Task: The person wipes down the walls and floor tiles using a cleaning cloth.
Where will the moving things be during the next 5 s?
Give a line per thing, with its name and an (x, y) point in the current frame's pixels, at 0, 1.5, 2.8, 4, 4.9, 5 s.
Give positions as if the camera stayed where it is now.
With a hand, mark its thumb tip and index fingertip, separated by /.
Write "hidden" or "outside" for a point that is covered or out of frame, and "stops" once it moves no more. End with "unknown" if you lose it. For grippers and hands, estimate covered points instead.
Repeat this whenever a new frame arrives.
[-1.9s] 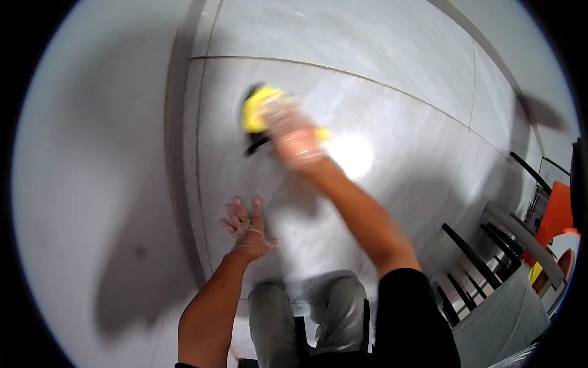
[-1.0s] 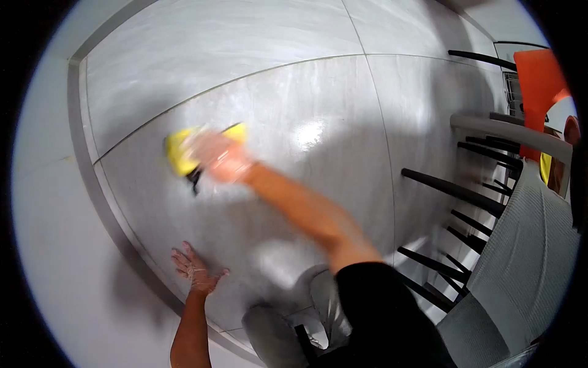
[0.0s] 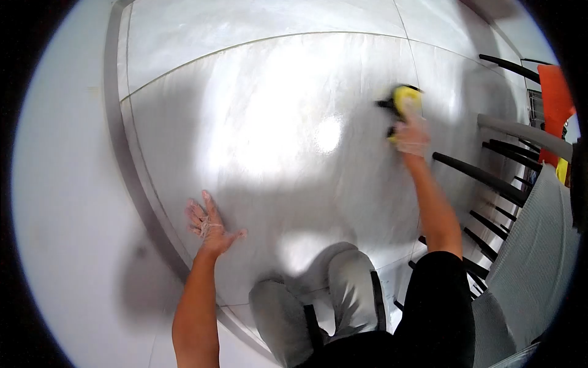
yellow cleaning cloth with black trim: (405, 104) (286, 101) (341, 127) (404, 161) (270, 210) (270, 207)
left hand: (243, 234)/(202, 194) (241, 236)/(207, 191) (239, 235)/(205, 190) (240, 230)/(209, 186) (263, 298)/(224, 289) (269, 297)/(225, 288)
right hand: (397, 125)/(401, 111) (286, 127)/(299, 113) (326, 139)/(344, 130) (390, 169)/(405, 158) (278, 227)/(272, 213) (281, 224)/(271, 211)

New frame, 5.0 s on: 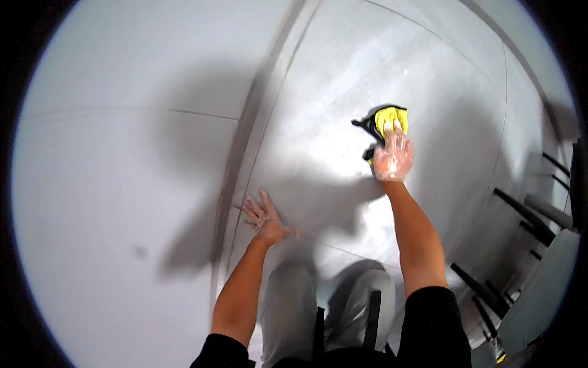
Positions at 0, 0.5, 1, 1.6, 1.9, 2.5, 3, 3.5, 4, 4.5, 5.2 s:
yellow cleaning cloth with black trim: (387, 124) (336, 66) (397, 91) (382, 138) (463, 210) (344, 176) (451, 239) (319, 185) (454, 253) (291, 173) (468, 241)
right hand: (382, 149)/(386, 127) (333, 90)/(343, 75) (388, 106)/(396, 94) (383, 164)/(385, 147) (449, 208)/(455, 210) (354, 194)/(348, 181) (444, 235)/(457, 236) (334, 197)/(329, 183) (442, 253)/(458, 249) (297, 194)/(300, 172) (459, 241)/(474, 238)

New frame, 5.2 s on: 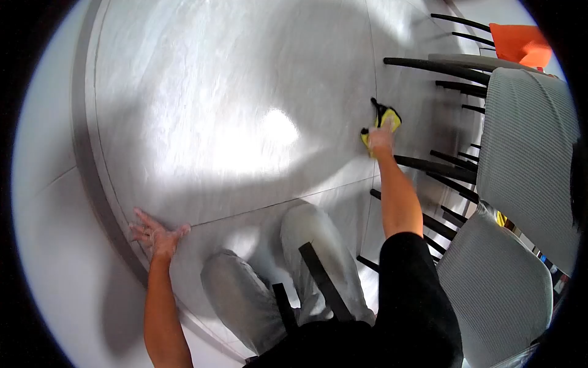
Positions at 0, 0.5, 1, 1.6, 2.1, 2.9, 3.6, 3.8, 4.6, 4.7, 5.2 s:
yellow cleaning cloth with black trim: (384, 124) (335, 162) (272, 147) (171, 191) (130, 219) (174, 269) (214, 326) (214, 319) outside outside outside
left hand: (187, 229)/(135, 210) (191, 227)/(139, 211) (195, 252)/(144, 240) (202, 261)/(154, 247) (202, 261)/(157, 246) (195, 260)/(154, 249) (211, 356)/(186, 323) (207, 341)/(187, 320) outside outside unknown
right hand: (373, 129)/(390, 117) (310, 179)/(336, 154) (267, 173)/(276, 134) (174, 218)/(173, 186) (149, 226)/(126, 213) (180, 272)/(167, 256) (234, 308)/(198, 296) (238, 297)/(194, 290) (203, 312)/(193, 271) (207, 356)/(186, 312) outside/(99, 365)

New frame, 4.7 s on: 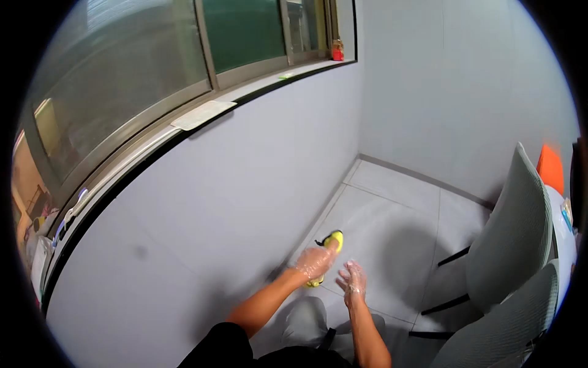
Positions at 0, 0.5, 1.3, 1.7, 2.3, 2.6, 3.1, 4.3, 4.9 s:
yellow cleaning cloth with black trim: (329, 250) (306, 238) (243, 226) (126, 193) (255, 143) (145, 203) (187, 172) (274, 123) (270, 149)
left hand: (336, 257)/(332, 250) (293, 254)/(291, 242) (225, 254)/(205, 228) (139, 268)/(125, 253) (140, 262)/(128, 248) (163, 271)/(156, 253) (168, 273)/(162, 260) (181, 268)/(164, 247) (166, 287)/(141, 264)
right hand: (349, 263)/(347, 262) (319, 235)/(310, 229) (260, 212)/(250, 206) (125, 232)/(111, 203) (237, 148)/(247, 145) (140, 227)/(136, 209) (164, 197)/(167, 184) (257, 139)/(264, 129) (263, 153)/(272, 145)

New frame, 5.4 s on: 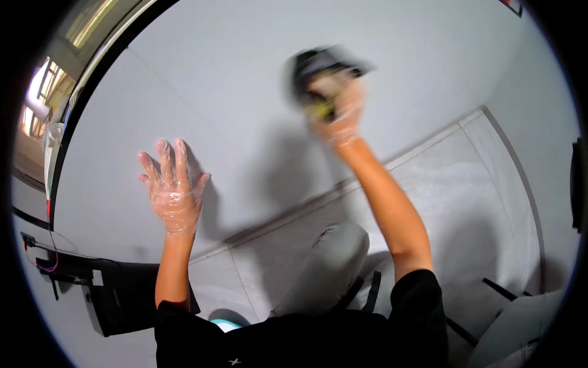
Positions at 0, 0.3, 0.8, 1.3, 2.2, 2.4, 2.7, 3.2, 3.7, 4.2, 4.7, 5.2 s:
yellow cleaning cloth with black trim: (322, 81) (211, 133) (305, 126) (321, 171) (275, 177) (151, 87) (231, 153) (240, 110) (309, 185) (290, 23) (317, 188) (347, 5)
left hand: (200, 177)/(177, 142) (205, 185)/(190, 158) (242, 220)/(235, 187) (242, 222)/(234, 190) (233, 218)/(217, 188) (229, 215)/(218, 190) (228, 216)/(220, 189) (237, 212)/(226, 186) (249, 207)/(236, 177) (247, 209)/(236, 177) (248, 209)/(235, 177) (284, 196)/(283, 161)
right hand: (314, 92)/(318, 80) (232, 139)/(225, 130) (291, 135)/(303, 126) (320, 159)/(323, 157) (270, 169)/(276, 166) (144, 122)/(155, 98) (226, 161)/(237, 147) (226, 122)/(243, 115) (304, 177)/(308, 178) (272, 62)/(291, 53) (322, 180)/(319, 186) (324, 31)/(347, 30)

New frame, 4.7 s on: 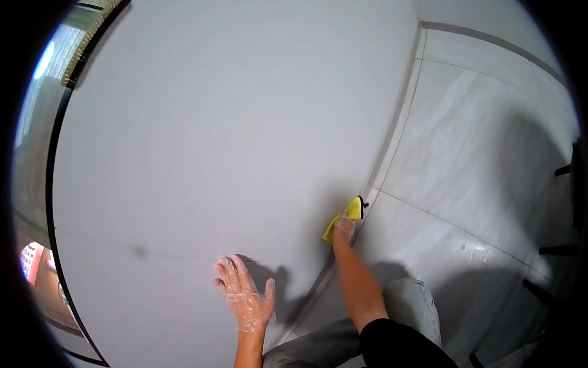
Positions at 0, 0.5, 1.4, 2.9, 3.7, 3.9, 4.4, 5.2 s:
yellow cleaning cloth with black trim: (346, 216) (180, 27) (247, 27) (290, 38) (355, 187) (344, 220) (339, 205) (346, 204)
left hand: (270, 283)/(233, 259) (293, 249)/(262, 213) (302, 233)/(279, 196) (304, 230)/(287, 197) (304, 236)/(289, 196) (303, 240)/(286, 203) (304, 229)/(279, 202) (332, 213)/(324, 201)
right hand: (345, 206)/(347, 213) (179, 61)/(201, 43) (250, 64)/(265, 46) (296, 63)/(305, 53) (350, 199)/(361, 194) (334, 238)/(346, 235) (343, 202)/(337, 205) (363, 187)/(341, 180)

